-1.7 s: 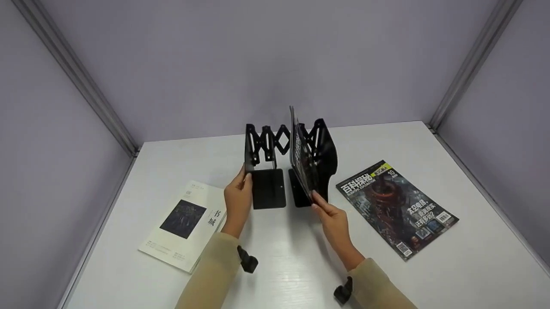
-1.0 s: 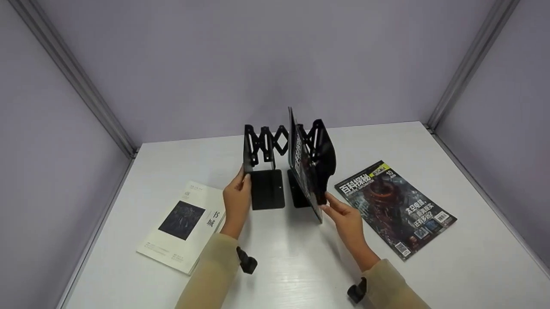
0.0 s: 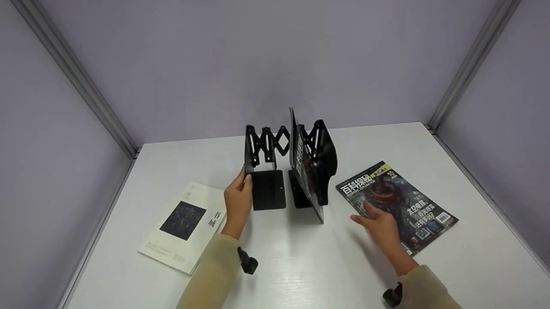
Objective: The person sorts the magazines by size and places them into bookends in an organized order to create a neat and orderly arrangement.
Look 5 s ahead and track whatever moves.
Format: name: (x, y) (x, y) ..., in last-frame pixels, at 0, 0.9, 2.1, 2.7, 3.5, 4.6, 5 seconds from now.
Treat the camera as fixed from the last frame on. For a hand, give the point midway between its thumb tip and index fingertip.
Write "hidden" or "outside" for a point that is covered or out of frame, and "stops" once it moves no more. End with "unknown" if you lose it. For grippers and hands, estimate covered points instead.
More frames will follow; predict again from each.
right hand: (357, 206) (377, 213) (375, 220) (376, 222) (379, 222) (386, 223) (389, 224)

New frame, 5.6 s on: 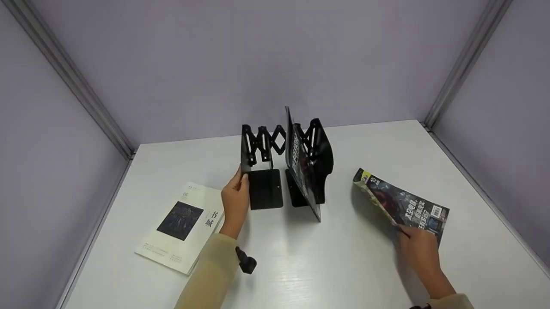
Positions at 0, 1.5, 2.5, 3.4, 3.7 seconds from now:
dark-covered magazine with green back: (401, 207) (386, 203) (393, 201) (378, 199) hidden
right hand: (397, 227) (405, 236) (412, 230) (402, 231) unknown

